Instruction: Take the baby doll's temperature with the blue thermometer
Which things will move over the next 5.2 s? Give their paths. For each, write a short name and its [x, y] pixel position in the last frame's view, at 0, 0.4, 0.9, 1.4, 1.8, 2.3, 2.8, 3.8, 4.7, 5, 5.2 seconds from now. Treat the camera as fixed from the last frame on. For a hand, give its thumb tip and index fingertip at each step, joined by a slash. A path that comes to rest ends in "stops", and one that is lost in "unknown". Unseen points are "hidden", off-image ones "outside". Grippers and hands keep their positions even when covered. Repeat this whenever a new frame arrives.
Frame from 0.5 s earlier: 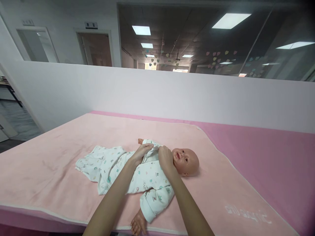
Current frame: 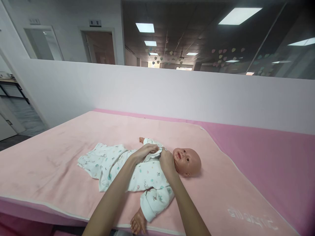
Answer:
left hand: [158, 147]/[160, 150] [155, 147]/[159, 140] [155, 153]/[154, 148] [156, 154]/[154, 146] [156, 153]/[153, 145] stops
right hand: [166, 155]/[162, 151] [165, 155]/[161, 157] [175, 162]/[168, 163] [189, 145]/[185, 152] [194, 150]/[189, 145] [194, 150]/[190, 147] [196, 148]/[190, 147] [195, 150]/[189, 150] [196, 148]/[188, 148] [196, 149]/[189, 147] [195, 150]/[188, 150]

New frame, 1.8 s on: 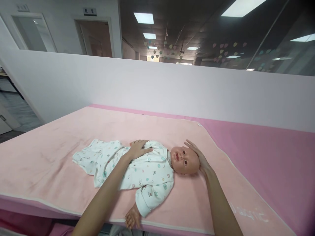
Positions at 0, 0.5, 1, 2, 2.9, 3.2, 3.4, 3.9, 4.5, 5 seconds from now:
left hand: [152, 149]/[150, 141] [152, 148]/[150, 141] [152, 148]/[150, 141] [152, 148]/[150, 141] [152, 147]/[149, 141] [151, 147]/[149, 141] [152, 147]/[149, 141] [151, 145]/[148, 140] [153, 147]/[154, 145] [152, 142]/[155, 145]
right hand: [190, 146]/[186, 140] [191, 146]/[186, 142] [193, 144]/[187, 142] [191, 145]/[186, 146] [193, 143]/[185, 144] [193, 144]/[186, 142] [191, 145]/[184, 145] [193, 145]/[187, 144] [155, 174]/[154, 175] [156, 156]/[155, 150]

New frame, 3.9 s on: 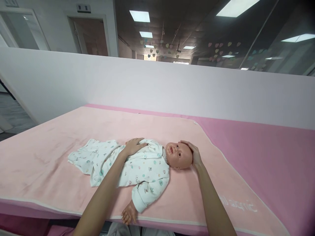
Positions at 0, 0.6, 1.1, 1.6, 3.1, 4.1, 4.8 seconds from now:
blue-capped thermometer: hidden hidden hidden [155, 151] [144, 148] [185, 185] [182, 184]
left hand: [147, 143]/[145, 139] [149, 145]/[150, 143] [148, 140]/[151, 143] [148, 141]/[151, 144] [131, 147]/[136, 149] [160, 155]/[160, 155] [155, 151]/[156, 152]
right hand: [188, 142]/[182, 142] [150, 171]/[149, 173] [152, 154]/[151, 148] [158, 151]/[156, 150] [143, 139]/[135, 146] [183, 193]/[180, 184] [160, 158]/[156, 156]

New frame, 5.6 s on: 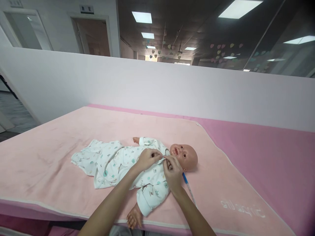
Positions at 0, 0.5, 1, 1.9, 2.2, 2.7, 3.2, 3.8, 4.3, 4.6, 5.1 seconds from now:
left hand: [162, 155]/[163, 158] [163, 158]/[164, 159] [161, 157]/[164, 158] [149, 158]/[149, 158] [149, 157]/[150, 158] [150, 160]/[152, 157] [149, 160]/[152, 159] [149, 161]/[151, 161] [151, 164]/[153, 158] [141, 171]/[143, 156] [135, 165]/[138, 161]
right hand: [167, 160]/[163, 158] [166, 159]/[163, 156] [167, 159]/[163, 156] [156, 160]/[151, 157] [155, 161]/[150, 163] [154, 162]/[152, 160] [154, 159]/[153, 160] [154, 159]/[153, 161] [156, 158]/[152, 157] [146, 162]/[143, 160] [141, 161]/[141, 164]

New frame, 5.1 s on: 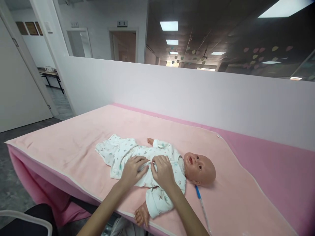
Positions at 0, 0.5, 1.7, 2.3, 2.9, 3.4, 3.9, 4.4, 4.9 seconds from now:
blue-capped thermometer: [203, 208] [203, 208] [203, 208] [187, 195] [168, 181] [233, 156] [187, 158] [179, 157] [224, 177]
left hand: [148, 165]/[151, 162] [147, 163]/[150, 163] [148, 163]/[150, 163] [149, 159]/[154, 159] [161, 159]/[169, 165] [157, 147]/[157, 148] stops
right hand: [154, 163]/[153, 165] [153, 162]/[153, 166] [159, 168]/[155, 167] unknown

